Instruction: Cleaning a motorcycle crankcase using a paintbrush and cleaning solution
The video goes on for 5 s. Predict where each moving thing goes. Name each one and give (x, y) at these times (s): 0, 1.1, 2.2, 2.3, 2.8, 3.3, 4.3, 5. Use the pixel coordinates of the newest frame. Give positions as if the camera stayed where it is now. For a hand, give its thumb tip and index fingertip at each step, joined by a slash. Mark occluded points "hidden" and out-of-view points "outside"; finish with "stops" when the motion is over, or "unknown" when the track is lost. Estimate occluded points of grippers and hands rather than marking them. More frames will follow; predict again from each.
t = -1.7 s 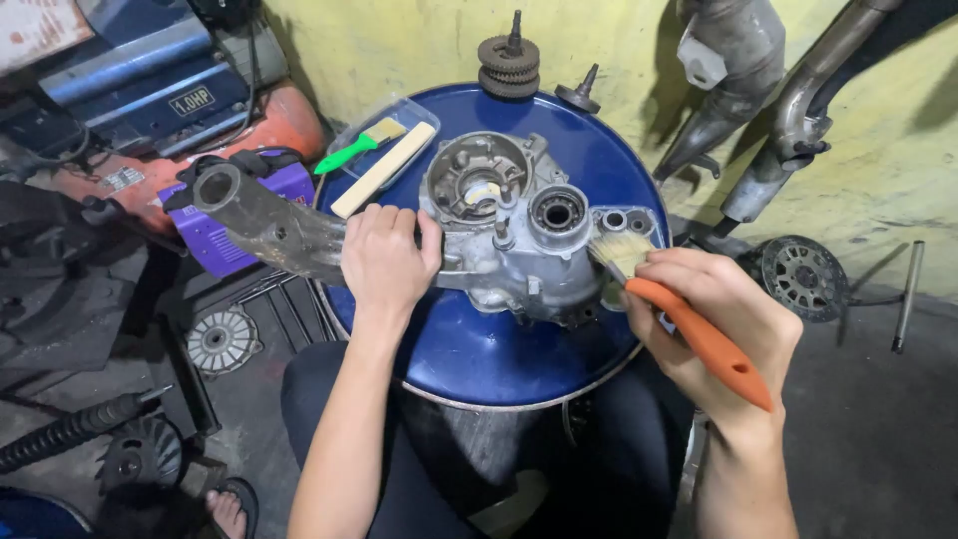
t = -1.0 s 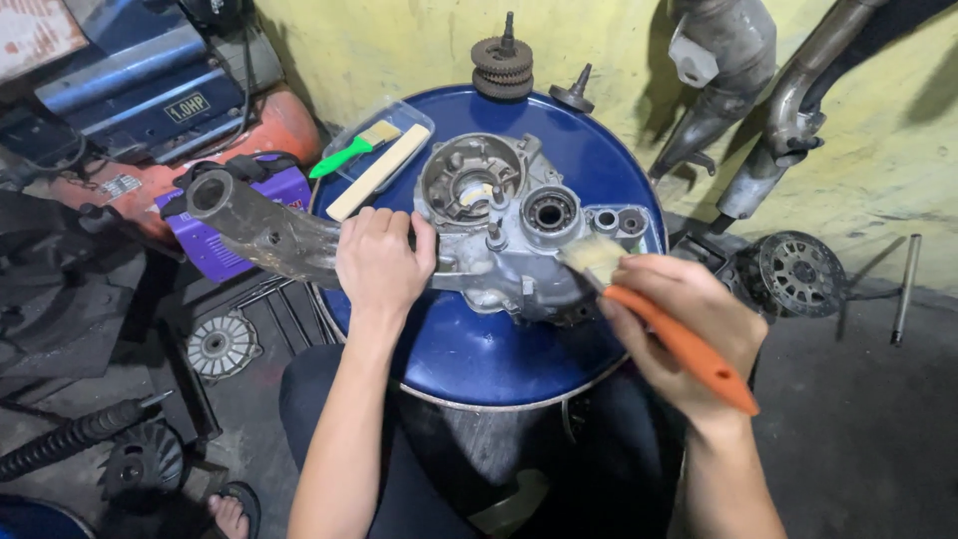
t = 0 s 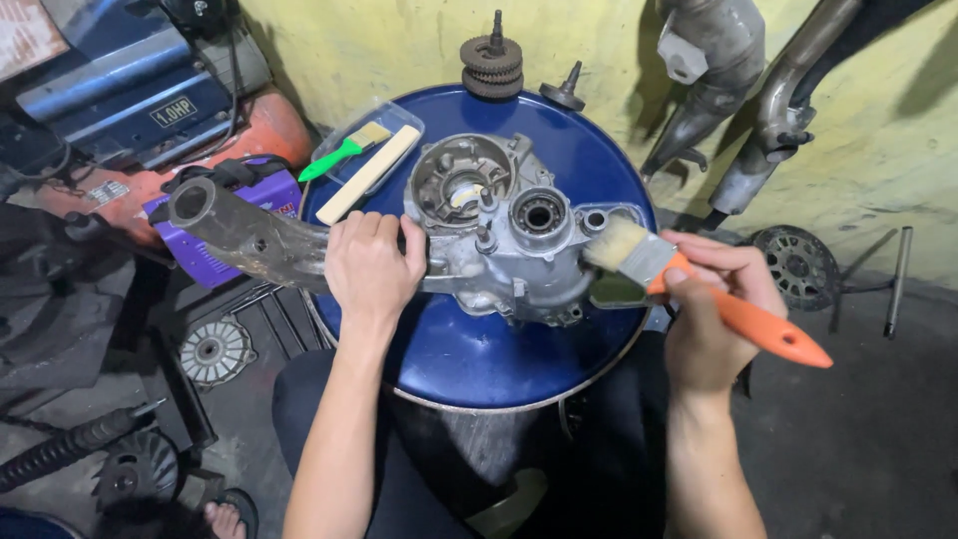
orange-handled paintbrush: (698, 286) (667, 340) (561, 315) (552, 308) (540, 324) (622, 319) (735, 246) (742, 183)
right hand: (679, 267)/(690, 259) (630, 321)/(640, 304) (530, 288)/(537, 273) (522, 279)/(528, 264) (516, 298)/(522, 282) (592, 287)/(598, 270) (710, 214)/(708, 207) (696, 158)/(701, 155)

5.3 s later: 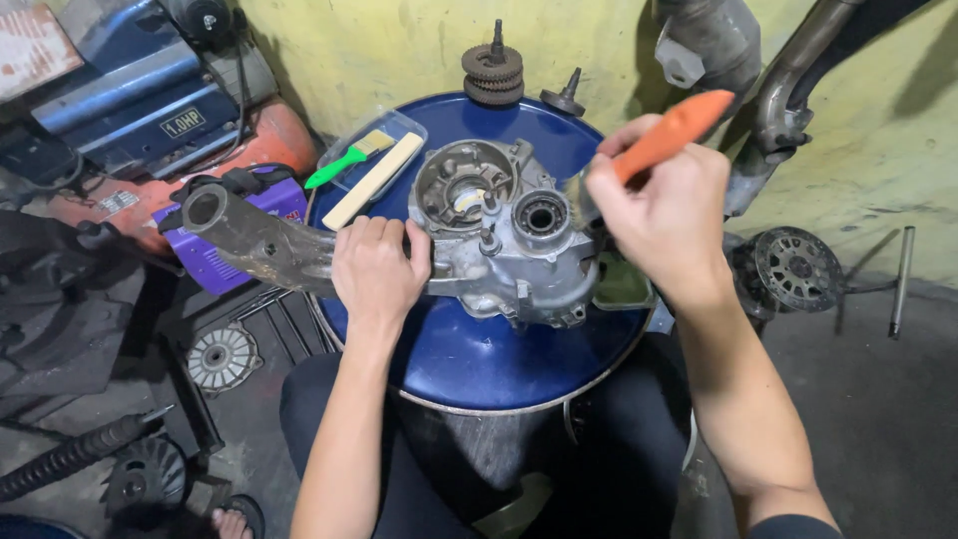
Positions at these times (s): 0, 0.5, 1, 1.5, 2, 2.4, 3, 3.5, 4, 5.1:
orange-handled paintbrush: (636, 157) (622, 145) (591, 139) (597, 141) (591, 134) (597, 130) (590, 124) (596, 126) (607, 117) (606, 117)
right hand: (610, 162)/(604, 164) (599, 161)/(608, 184) (574, 147)/(595, 172) (583, 159)/(610, 185) (580, 144)/(599, 169) (582, 138)/(602, 173) (570, 160)/(588, 167) (565, 132)/(571, 150) (583, 142)/(582, 157) (564, 120)/(569, 131)

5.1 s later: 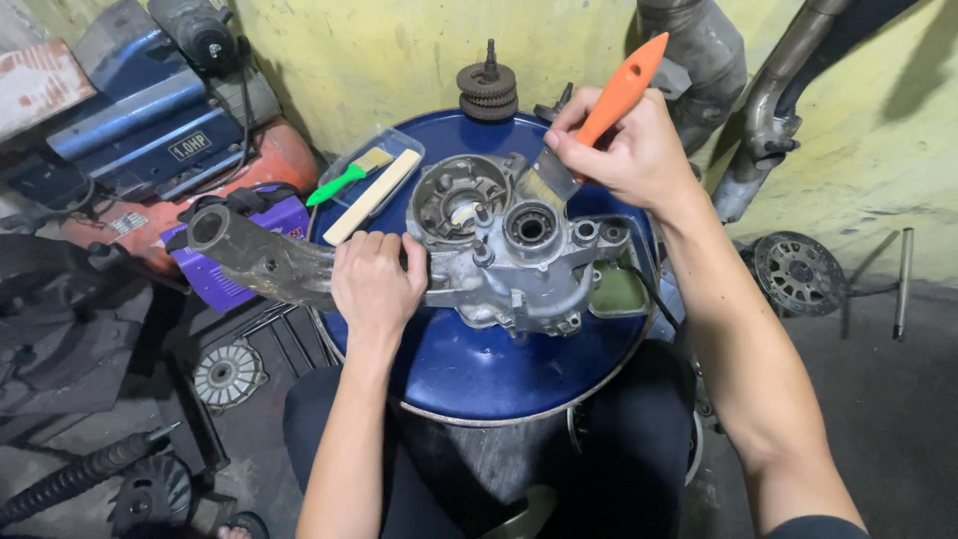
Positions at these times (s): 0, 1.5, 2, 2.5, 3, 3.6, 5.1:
orange-handled paintbrush: (588, 130) (572, 140) (583, 135) (586, 128) (590, 124) (545, 107) (481, 187)
right hand: (548, 134)/(554, 145) (537, 149)/(578, 174) (538, 147)/(559, 162) (540, 136)/(554, 152) (549, 126)/(581, 153) (517, 148)/(524, 142) (460, 223)/(470, 223)

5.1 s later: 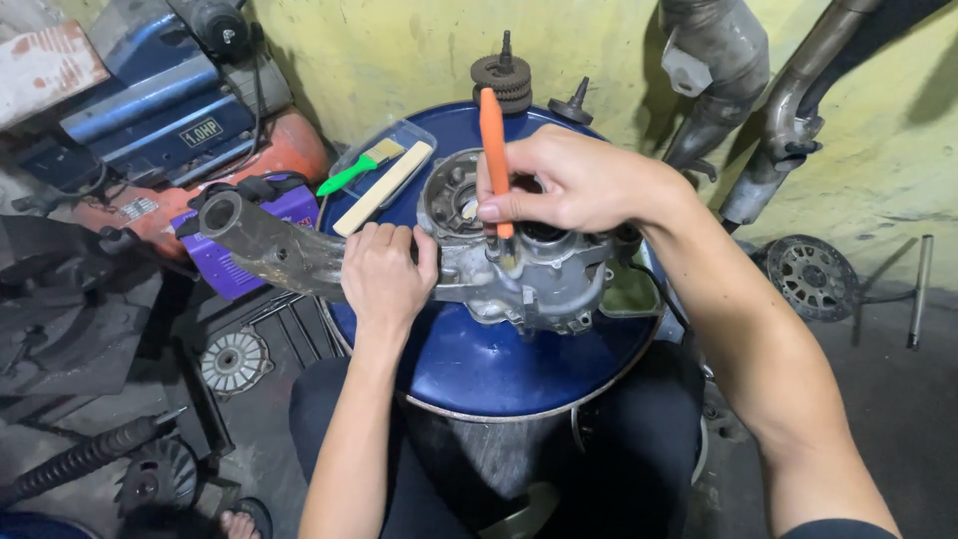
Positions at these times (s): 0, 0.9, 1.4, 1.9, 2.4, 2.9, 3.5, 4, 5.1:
orange-handled paintbrush: (498, 180) (511, 158) (502, 196) (491, 238) (480, 202) (504, 140) (501, 155) (502, 146) (518, 161)
right hand: (476, 216)/(486, 216) (489, 185)/(502, 188) (478, 219)/(504, 217) (468, 266)/(502, 263) (468, 223)/(496, 217) (482, 165)/(512, 162) (475, 185)/(498, 184) (475, 187)/(507, 182) (491, 172)/(505, 182)

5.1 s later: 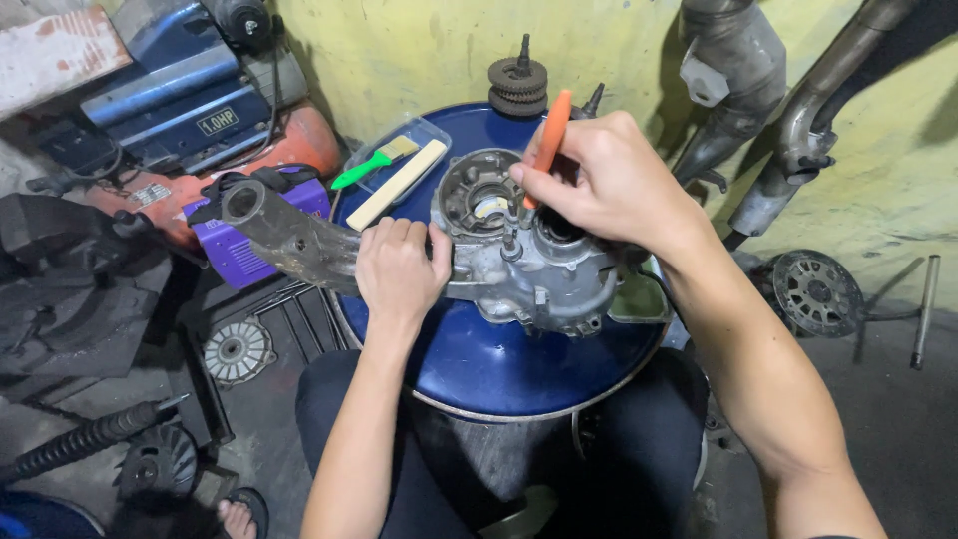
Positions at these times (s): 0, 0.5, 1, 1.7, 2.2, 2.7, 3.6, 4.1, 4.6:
right hand: (515, 171)/(528, 182) (515, 160)/(531, 179) (515, 158)/(535, 175) (496, 183)/(524, 185) (521, 171)/(553, 175) (520, 185)/(544, 186) (523, 169)/(530, 178) (519, 159)/(540, 171) (518, 163)/(532, 179)

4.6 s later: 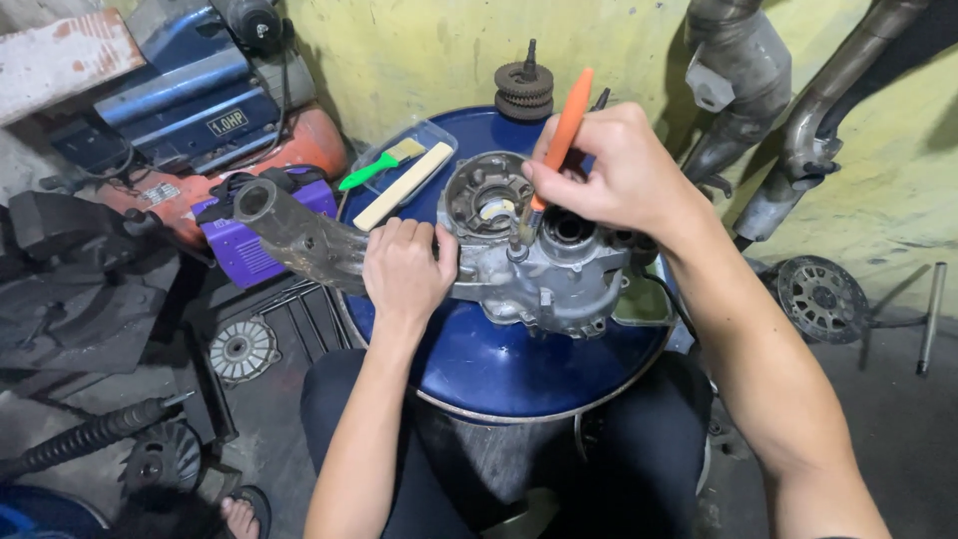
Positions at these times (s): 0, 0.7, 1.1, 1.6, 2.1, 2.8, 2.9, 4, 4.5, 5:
orange-handled paintbrush: (555, 151) (541, 174) (532, 170) (536, 177) (543, 158) (534, 164) (534, 163) (536, 171) (507, 181) (520, 179)
right hand: (525, 165)/(539, 181) (515, 187)/(538, 200) (505, 186)/(540, 186) (509, 190)/(540, 203) (521, 167)/(550, 179) (513, 180)/(543, 191) (512, 179)/(546, 182) (517, 181)/(515, 180) (484, 195)/(505, 194) (514, 198)/(540, 221)

